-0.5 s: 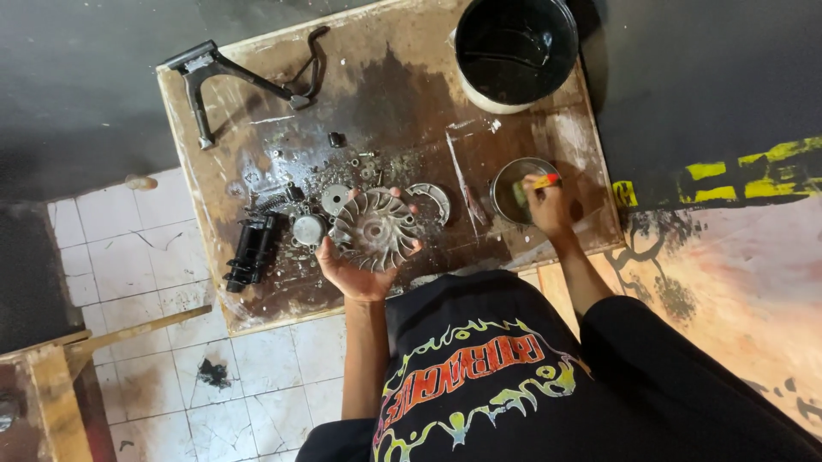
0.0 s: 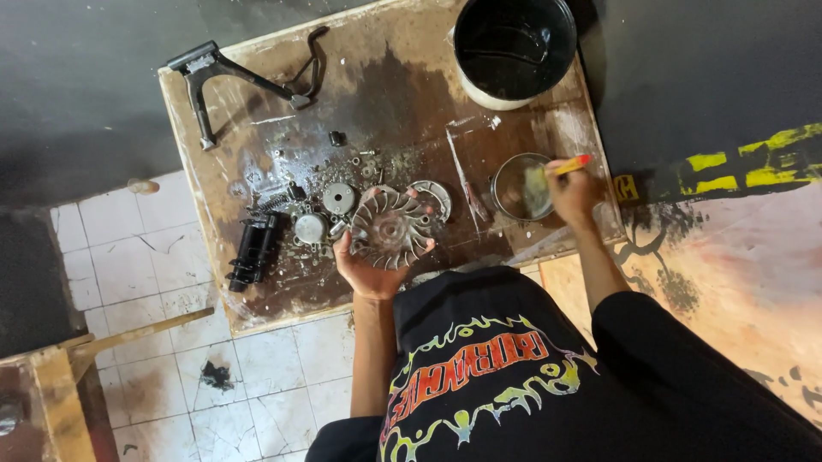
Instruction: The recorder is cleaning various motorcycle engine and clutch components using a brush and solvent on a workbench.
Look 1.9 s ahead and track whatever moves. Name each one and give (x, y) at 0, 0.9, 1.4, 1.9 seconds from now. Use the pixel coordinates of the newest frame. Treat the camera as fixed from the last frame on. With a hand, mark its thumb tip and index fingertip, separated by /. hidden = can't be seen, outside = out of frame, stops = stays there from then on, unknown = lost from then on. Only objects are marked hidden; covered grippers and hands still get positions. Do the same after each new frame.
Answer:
finned metal pulley plate: (390, 230) (414, 209) (402, 216) (405, 214)
yellow brush with red tip: (555, 173) (443, 223) (428, 208) (424, 190)
left hand: (341, 227)/(379, 184) (378, 202)/(404, 167) (361, 209)/(396, 177) (367, 203)/(401, 180)
right hand: (544, 173)/(545, 169) (433, 228)/(430, 217) (411, 221)/(403, 210) (405, 201)/(400, 191)

